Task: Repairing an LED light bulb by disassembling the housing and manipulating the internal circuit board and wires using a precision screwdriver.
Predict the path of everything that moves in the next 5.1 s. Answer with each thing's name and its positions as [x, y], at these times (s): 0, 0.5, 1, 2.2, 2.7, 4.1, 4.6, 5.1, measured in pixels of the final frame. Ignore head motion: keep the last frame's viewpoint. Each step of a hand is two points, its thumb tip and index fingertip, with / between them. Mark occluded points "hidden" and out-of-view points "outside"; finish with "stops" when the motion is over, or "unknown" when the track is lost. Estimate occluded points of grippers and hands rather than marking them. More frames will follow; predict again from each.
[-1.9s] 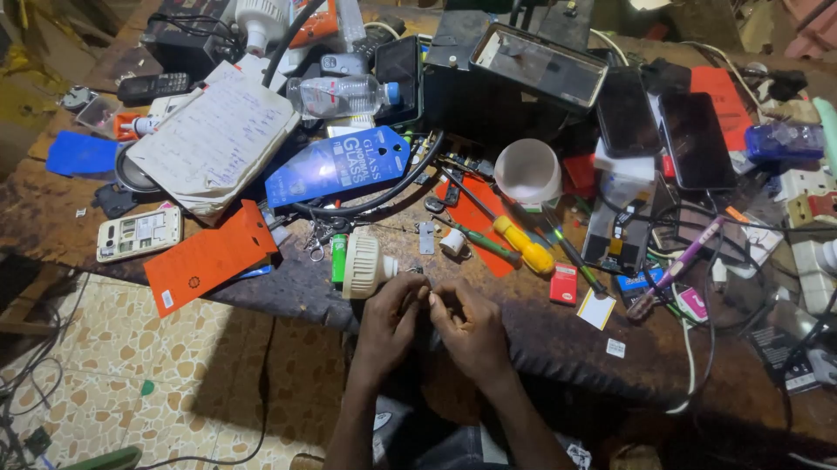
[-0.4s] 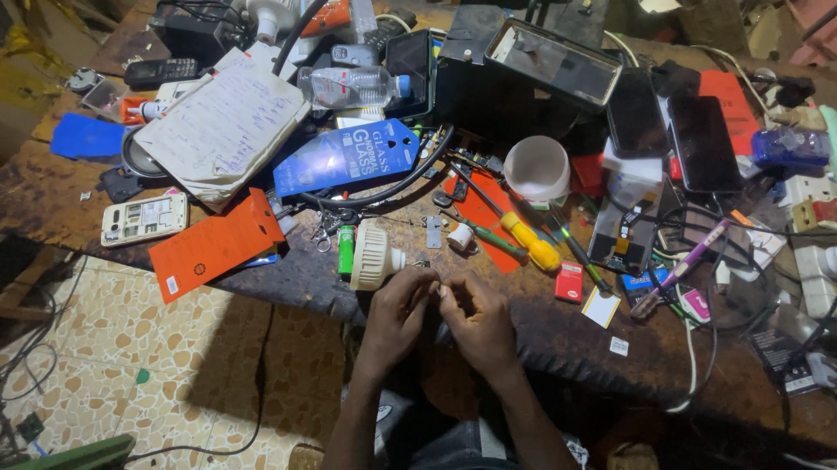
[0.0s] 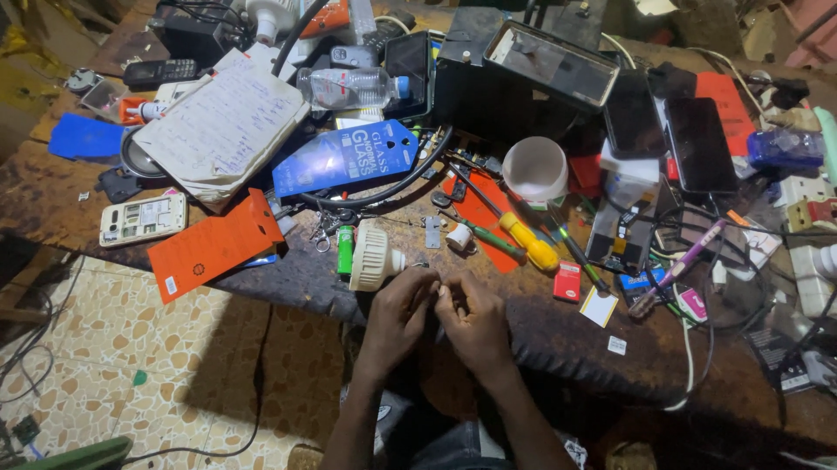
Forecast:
left hand: [434, 289]/[444, 280] [438, 290]/[443, 282] [432, 283]/[438, 285] [420, 310]/[427, 309] [307, 466]/[301, 447] [54, 458]/[63, 455] outside outside
right hand: [448, 290]/[443, 295] [447, 291]/[445, 293] [442, 291]/[441, 287] [454, 289]/[455, 295] [439, 286]/[446, 286] [113, 265]/[106, 280] outside outside

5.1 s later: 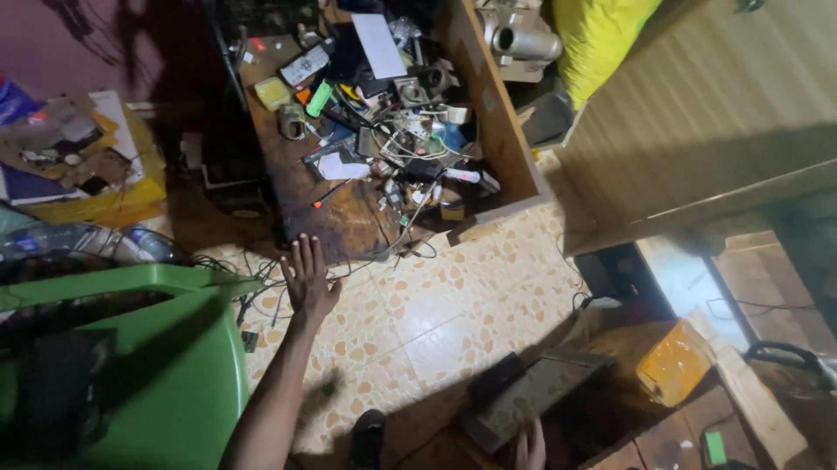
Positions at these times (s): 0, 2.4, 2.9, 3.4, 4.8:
small white ribbed bulb housing: [456, 115] [456, 115] [442, 109] stops
right hand: [523, 435]/[511, 434] [477, 138]/[474, 127] [473, 98]/[459, 84] [454, 91]/[451, 102] [342, 230]/[331, 224]

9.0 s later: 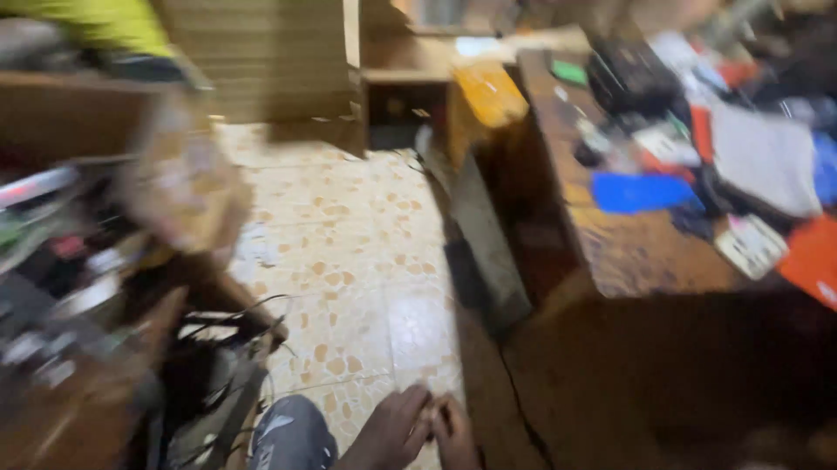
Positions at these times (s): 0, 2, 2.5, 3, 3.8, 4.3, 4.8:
right hand: [431, 412]/[432, 420] outside outside outside outside outside outside

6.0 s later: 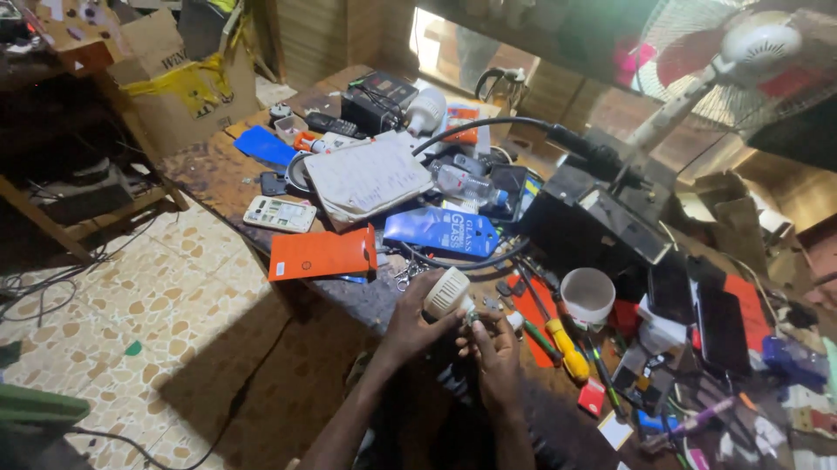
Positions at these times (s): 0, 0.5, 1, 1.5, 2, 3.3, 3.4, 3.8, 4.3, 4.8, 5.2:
left hand: [463, 312]/[451, 275] [471, 328]/[475, 313] [467, 327]/[471, 291] [465, 330]/[471, 302] [463, 347]/[478, 315] [469, 351]/[481, 325] [472, 345]/[484, 322] [473, 323]/[483, 310] [486, 314]/[484, 301] [486, 307]/[481, 296] [492, 311]/[485, 296]
right hand: [476, 323]/[474, 315] [477, 325]/[478, 323] [474, 328]/[474, 321] [474, 326]/[469, 321] [471, 333]/[470, 321] [477, 332]/[485, 318] [478, 330]/[487, 314] [476, 328]/[483, 313] [480, 315]/[480, 313] [482, 304]/[480, 303] [486, 302]/[479, 304]

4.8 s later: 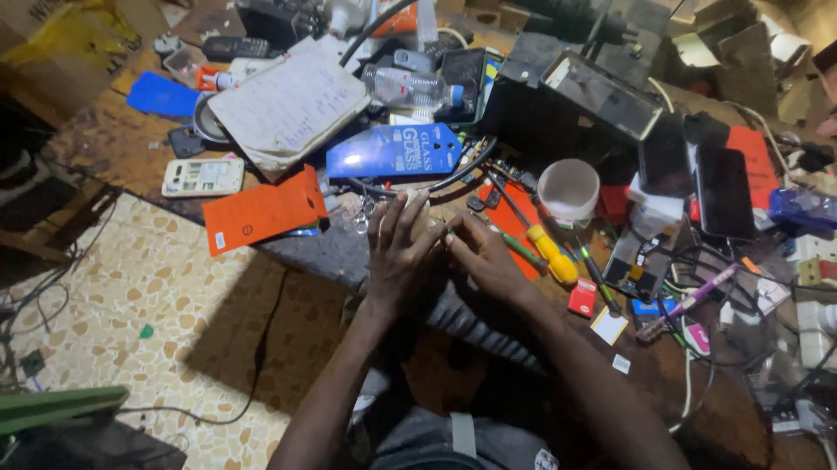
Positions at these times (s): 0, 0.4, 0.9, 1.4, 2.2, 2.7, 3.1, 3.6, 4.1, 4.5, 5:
white LED bulb housing with attached circuit board: [413, 215] [414, 221] [404, 208] [410, 207] [406, 202] [397, 197] [402, 195] [404, 198] [404, 196] [407, 195] [412, 195]
left hand: [451, 237]/[443, 226] [456, 241]/[446, 226] [453, 242]/[438, 221] [445, 236]/[444, 228] [453, 243]/[446, 227] [440, 224]/[434, 211] [441, 229]/[438, 215] stops
right hand: [446, 235]/[444, 233] [449, 232]/[442, 235] [462, 233]/[456, 225] [436, 252]/[442, 234] [442, 246]/[445, 232] [439, 238]/[444, 219] [440, 237]/[447, 214] stops

